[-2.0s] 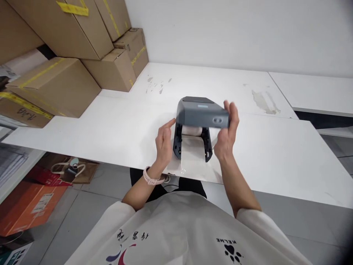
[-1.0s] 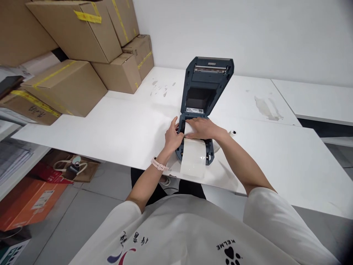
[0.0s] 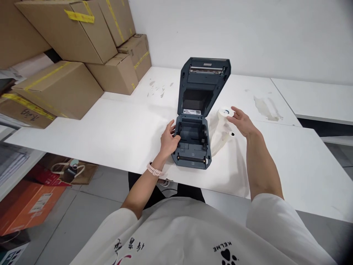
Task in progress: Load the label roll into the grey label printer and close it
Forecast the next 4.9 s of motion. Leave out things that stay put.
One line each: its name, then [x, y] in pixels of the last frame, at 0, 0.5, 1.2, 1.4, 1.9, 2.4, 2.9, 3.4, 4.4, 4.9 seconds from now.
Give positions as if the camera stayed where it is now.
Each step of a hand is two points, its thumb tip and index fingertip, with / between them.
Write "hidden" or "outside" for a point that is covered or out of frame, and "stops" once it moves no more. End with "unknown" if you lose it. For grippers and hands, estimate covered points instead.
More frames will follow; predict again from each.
grey label printer with hinged lid: [195, 113] [195, 113] [195, 113] [195, 113] [195, 113] [195, 113] [195, 115] [193, 138] [193, 138] [196, 134]
small narrow white label roll: [230, 136] [237, 131] [190, 136] stops
left hand: [179, 138]/[174, 120] [179, 138]/[175, 121] [180, 137]/[177, 122] [182, 137]/[177, 122] [184, 137]/[178, 122] [187, 146]/[173, 130] [183, 164]/[171, 146] [186, 147]/[174, 132] [182, 166]/[182, 180] [164, 144]/[166, 142]
right hand: [227, 120]/[231, 111] [227, 136]/[219, 127] [188, 164]/[186, 148] [186, 175]/[184, 152] [194, 165]/[184, 156] [198, 176]/[193, 155] [249, 59]/[217, 66] [206, 151]/[198, 141] [197, 153]/[193, 148] [214, 155]/[227, 124]

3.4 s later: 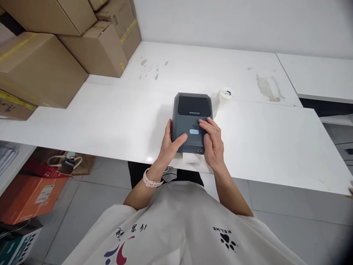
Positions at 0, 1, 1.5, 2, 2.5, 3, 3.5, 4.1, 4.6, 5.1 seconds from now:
grey label printer with hinged lid: [192, 123] [193, 122] [196, 118] [193, 95] stops
large wide white label roll: [224, 97] [224, 97] [224, 97] [224, 97] [224, 97] [224, 97] [227, 98] [196, 112] [188, 116] [191, 117]
small narrow white label roll: [189, 124] [189, 124] [189, 124] [189, 124] [186, 125] [234, 118] [229, 116] stops
left hand: [186, 132]/[172, 117] [181, 152]/[182, 166] [161, 130]/[163, 129] [181, 122]/[175, 106] [176, 124]/[174, 103] [176, 122]/[173, 104] [176, 122]/[174, 104] [175, 123]/[174, 104] [175, 122]/[175, 105] [175, 121]/[176, 106]
right hand: [207, 136]/[198, 125] [198, 138]/[193, 132] [218, 139]/[234, 102] [220, 56]/[220, 35] [185, 128]/[180, 125] [229, 122]/[233, 116] [225, 106]/[231, 91] [196, 121]/[191, 107] [185, 132]/[179, 117] [181, 155]/[176, 135]

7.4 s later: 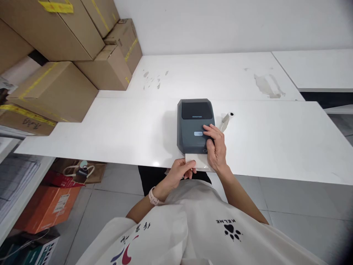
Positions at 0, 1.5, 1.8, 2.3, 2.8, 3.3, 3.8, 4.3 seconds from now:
grey label printer with hinged lid: [196, 126] [198, 107] [196, 102] stops
large wide white label roll: [193, 121] [193, 121] [193, 121] [192, 122] [239, 86] [219, 103] stops
small narrow white label roll: [230, 116] [230, 116] [230, 116] [230, 116] [230, 116] [230, 116] [234, 120] [192, 126]
left hand: [196, 162]/[192, 174] [180, 121]/[175, 109] [180, 128]/[178, 119] stops
right hand: [210, 141]/[202, 133] [222, 87]/[241, 53] [213, 60]/[226, 28] [188, 130]/[185, 118] [234, 95]/[230, 73] [218, 106]/[219, 93] [233, 123]/[221, 117] [191, 126]/[184, 117]

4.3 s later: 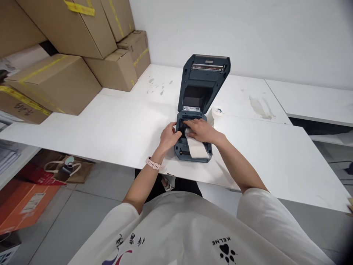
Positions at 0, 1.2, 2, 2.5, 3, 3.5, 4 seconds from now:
grey label printer with hinged lid: [195, 110] [195, 110] [195, 110] [195, 110] [195, 122] [194, 134] [197, 137]
left hand: [179, 133]/[178, 124] [186, 131]/[179, 120] [187, 131]/[179, 119] [190, 145]/[178, 128] [172, 144]/[167, 135] [191, 142]/[180, 128] [194, 165]/[194, 173]
right hand: [189, 132]/[183, 123] [197, 157]/[188, 154] [197, 164]/[190, 155] [213, 150]/[206, 131] unknown

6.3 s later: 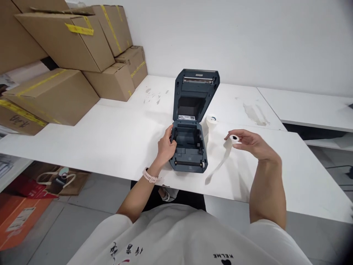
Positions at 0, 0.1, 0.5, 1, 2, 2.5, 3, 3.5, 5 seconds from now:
grey label printer with hinged lid: [189, 120] [189, 120] [189, 120] [189, 120] [189, 120] [189, 120] [192, 131] [189, 142] [189, 143]
large wide white label roll: [211, 123] [211, 123] [211, 123] [203, 127] [187, 137] stops
small narrow white label roll: [233, 140] [227, 138] [220, 139] stops
left hand: [174, 142]/[173, 124] [174, 142]/[173, 124] [174, 141]/[172, 124] [173, 142]/[171, 124] [173, 141]/[173, 125] [183, 156]/[170, 139] [170, 150]/[165, 139] [181, 153]/[173, 140] [170, 158]/[168, 146]
right hand: [231, 144]/[226, 134] [226, 143]/[223, 132] [217, 130]/[219, 114] unknown

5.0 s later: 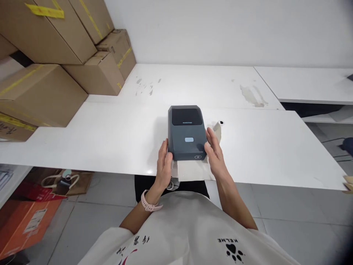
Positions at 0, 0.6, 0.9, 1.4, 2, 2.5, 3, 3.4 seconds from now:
grey label printer with hinged lid: [187, 132] [188, 113] [185, 108] stops
large wide white label roll: [185, 126] [185, 126] [185, 126] [183, 126] [216, 101] [209, 106] stops
small narrow white label roll: [220, 124] [220, 124] [220, 124] [220, 124] [220, 125] [219, 125] [182, 127] [181, 131]
left hand: [169, 149]/[167, 138] [172, 130]/[165, 118] [172, 133]/[169, 123] [171, 133]/[171, 125] [171, 133]/[171, 124] [171, 133]/[171, 124] [172, 133]/[171, 124] [175, 131]/[172, 121]
right hand: [203, 141]/[208, 125] [210, 90]/[219, 66] [201, 70]/[211, 50] [181, 135]/[175, 119] [209, 101]/[213, 92] [222, 128]/[217, 120] [183, 128]/[178, 125] [187, 145]/[180, 142]

